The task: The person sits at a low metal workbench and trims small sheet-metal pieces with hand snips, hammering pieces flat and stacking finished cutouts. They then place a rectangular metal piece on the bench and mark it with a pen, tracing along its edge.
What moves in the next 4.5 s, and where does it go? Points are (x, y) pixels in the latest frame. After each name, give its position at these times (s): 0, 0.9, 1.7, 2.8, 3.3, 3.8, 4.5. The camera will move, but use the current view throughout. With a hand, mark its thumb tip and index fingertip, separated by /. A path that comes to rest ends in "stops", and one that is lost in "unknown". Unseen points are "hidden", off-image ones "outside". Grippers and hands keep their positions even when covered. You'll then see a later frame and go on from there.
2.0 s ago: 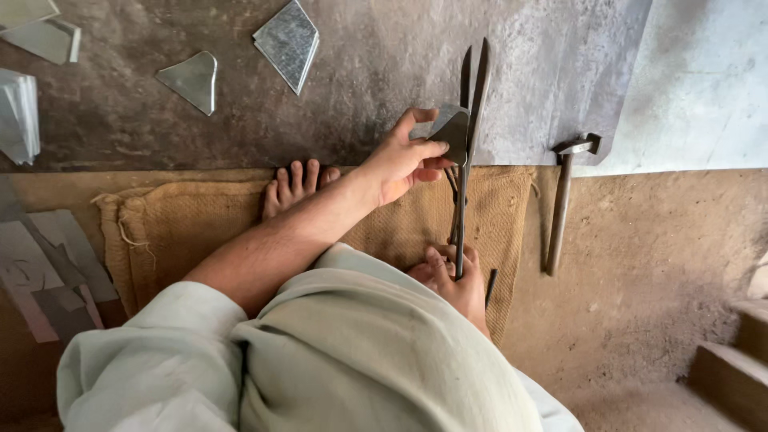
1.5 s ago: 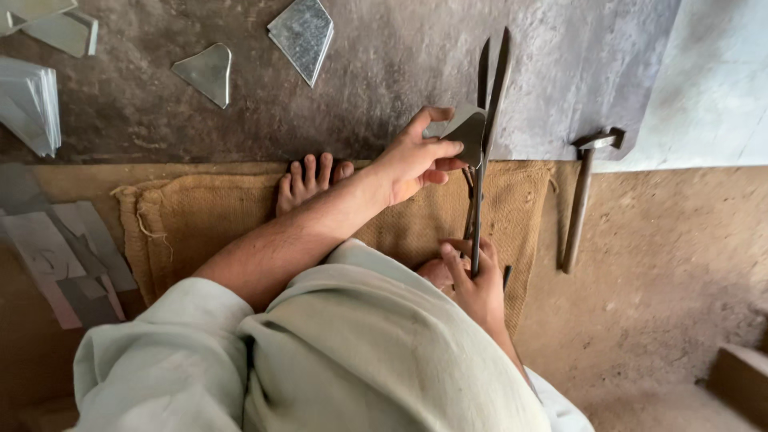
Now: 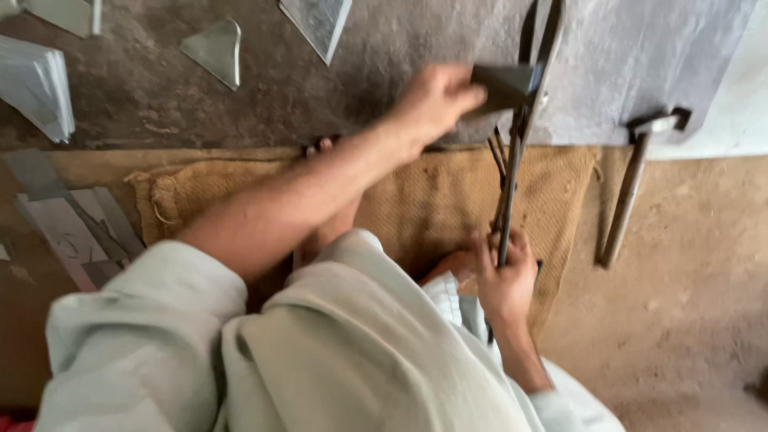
rounded triangular metal template: (498, 90) (513, 73) (505, 90) (490, 119) (249, 38) (290, 131) (370, 198)
small sheet-metal cutout: (510, 82) (517, 73) (510, 90) (492, 120) (274, 34) (221, 57) (221, 57)
speckled galvanized metal blanks: (317, 19) (317, 19) (317, 19) (317, 19) (317, 19) (317, 19) (356, 48)
left hand: (479, 98)/(479, 74) (506, 61)/(506, 48) (498, 74)/(511, 63) (492, 77)/(482, 102) (249, 34)/(252, 38) (290, 134)/(280, 109) (365, 57)/(343, 30)
right hand: (475, 235)/(480, 240) (482, 235)/(489, 244) (491, 219)/(492, 216) (489, 217)/(496, 220) (489, 213)/(494, 216) (500, 213)/(503, 216) (431, 173)/(466, 139)

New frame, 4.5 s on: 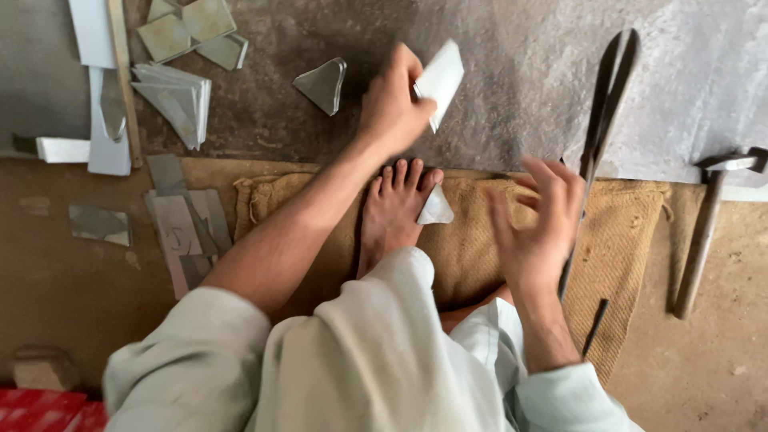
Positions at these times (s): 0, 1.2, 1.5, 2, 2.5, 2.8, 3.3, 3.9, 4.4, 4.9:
rounded triangular metal template: (436, 209) (436, 209) (436, 209) (436, 209) (436, 209) (436, 209) (449, 190) (437, 138) (431, 139) (430, 143)
speckled galvanized metal blanks: (439, 82) (478, 179) (478, 149) (472, 100) (469, 106) (471, 104) (479, 100) (453, 129) (443, 129) (442, 132)
left hand: (433, 95)/(417, 72) (467, 207)/(486, 168) (461, 148)/(464, 123) (457, 119)/(457, 76) (457, 127)/(452, 83) (439, 176)/(444, 122) (435, 197)/(437, 176) (421, 140)/(409, 132) (422, 144)/(408, 126) (423, 148)/(414, 125)
right hand: (491, 196)/(528, 164) (456, 221)/(476, 147) (459, 179)/(486, 118) (490, 105)/(494, 89) (483, 118)/(498, 82) (493, 125)/(492, 85) (503, 116)/(496, 98) (437, 168)/(472, 123) (433, 172)/(466, 130) (431, 174)/(468, 134)

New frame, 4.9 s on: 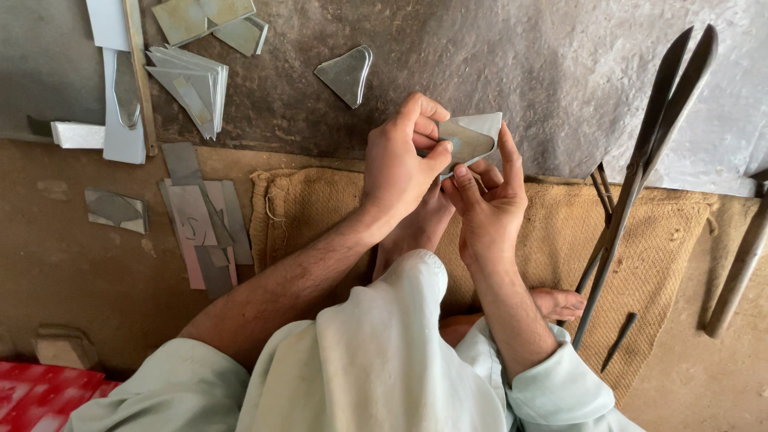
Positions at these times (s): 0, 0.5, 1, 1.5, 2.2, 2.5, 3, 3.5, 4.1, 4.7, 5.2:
rounded triangular metal template: (463, 142) (468, 139) (463, 141) (472, 136) (467, 159) (494, 153) (587, 105) (628, 98) (624, 105) (626, 107) (643, 101)
speckled galvanized metal blanks: (478, 131) (484, 128) (483, 126) (492, 124) (479, 140) (497, 135) (576, 88) (611, 85) (604, 91) (611, 93) (631, 88)
left hand: (451, 143)/(443, 117) (451, 139)/(440, 125) (453, 142)/(440, 118) (460, 135)/(448, 128) (463, 156)/(449, 127) (488, 158)/(482, 127) (565, 113)/(554, 82) (604, 108)/(594, 83) (599, 114)/(590, 90) (605, 117)/(593, 82) (615, 108)/(632, 64)
right hand: (457, 171)/(501, 129) (462, 168)/(507, 126) (467, 167)/(507, 117) (473, 166)/(518, 117) (477, 178)/(500, 122) (492, 196)/(522, 154) (589, 238)/(657, 216) (568, 287)/(596, 265) (558, 272)/(566, 270) (586, 273)/(571, 262) (566, 275)/(567, 275)

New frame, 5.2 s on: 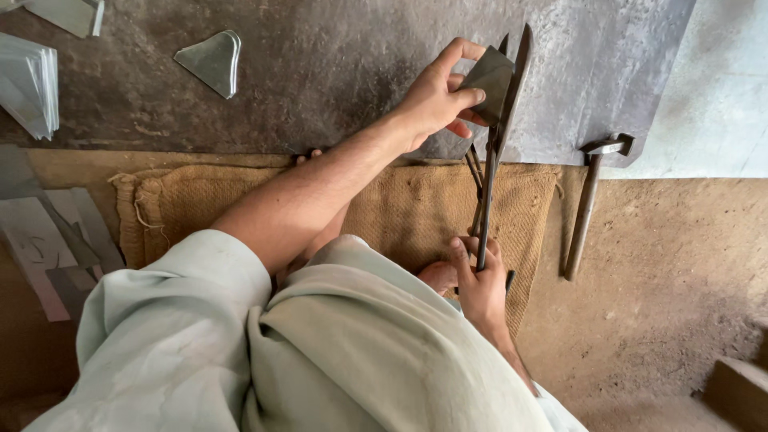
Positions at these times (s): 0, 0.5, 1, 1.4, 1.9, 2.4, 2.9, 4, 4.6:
rounded triangular metal template: (492, 88) (486, 102) (489, 107) (484, 124) (480, 135) (478, 136) (473, 134) (469, 124) (472, 113)
speckled galvanized metal blanks: (487, 76) (482, 92) (484, 94) (479, 108) (472, 121) (473, 121) (471, 121) (481, 115) (478, 107)
left hand: (478, 94)/(486, 55) (476, 108)/(482, 68) (473, 117)/(475, 78) (471, 134)/(466, 99) (469, 141)/(465, 110) (468, 141)/(465, 108) (459, 140)/(471, 99) (453, 127)/(457, 119) (462, 114)/(468, 104)
right hand: (455, 244)/(457, 245) (467, 242)/(455, 240) (458, 235)/(458, 239) (452, 242)/(455, 255) (455, 258)/(457, 252) (449, 257)/(456, 248) (449, 254)/(456, 250) (454, 254)/(453, 256) (464, 253)/(476, 236)

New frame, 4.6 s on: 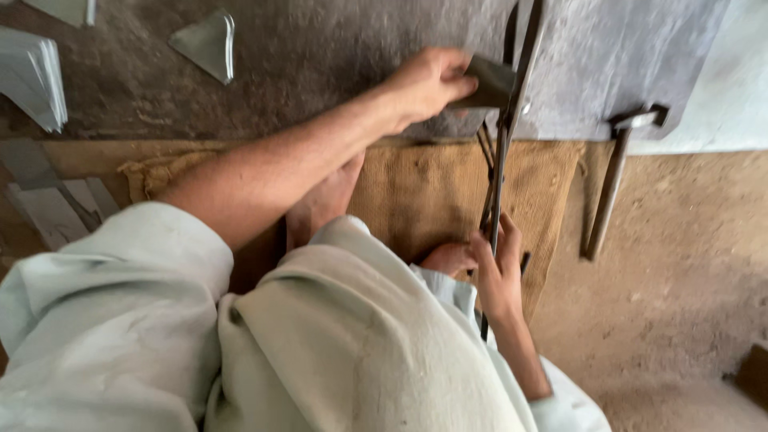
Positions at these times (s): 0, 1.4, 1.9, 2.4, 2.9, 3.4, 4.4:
rounded triangular metal template: (487, 84) hidden (491, 105) (489, 106) (493, 105) (480, 107) (178, 49)
speckled galvanized metal blanks: (494, 77) hidden (496, 106) (492, 101) (495, 96) (467, 104) (214, 41)
right hand: (478, 235)/(491, 217) (479, 224)/(482, 218) (474, 219)/(477, 221) (473, 217)/(477, 209) (473, 213)/(482, 199) (472, 211)/(491, 204) (478, 202)/(482, 200)

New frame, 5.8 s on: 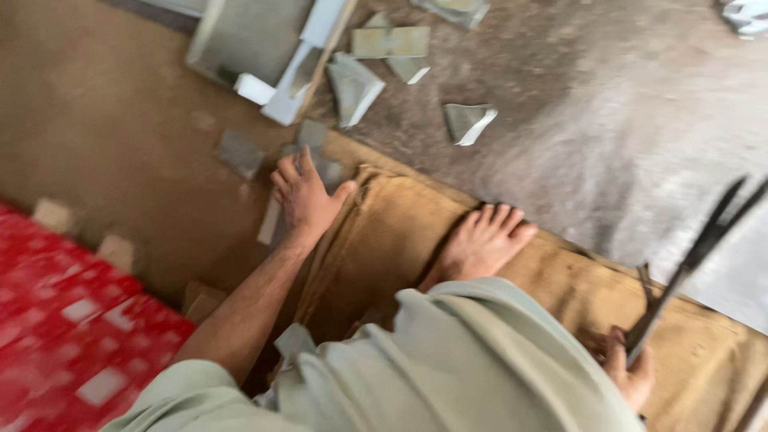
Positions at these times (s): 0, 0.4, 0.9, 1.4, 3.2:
large metal hand snips: (678, 278) (683, 280) (683, 280) (683, 280) (705, 281)
speckled galvanized metal blanks: (469, 121) (469, 121) (470, 127) (488, 142) (229, 58)
stack of rounded metal cutouts: (470, 124) (470, 124) (475, 128) (494, 139) (226, 57)
left hand: (356, 187)/(309, 150) (458, 131)/(440, 114) (459, 129)/(440, 108) (480, 151)/(479, 124) (220, 56)/(209, 58)
right hand: (616, 332)/(614, 340) (617, 323)/(653, 328) (492, 182)/(512, 153) (476, 165)/(494, 124) (689, 308)/(729, 309)

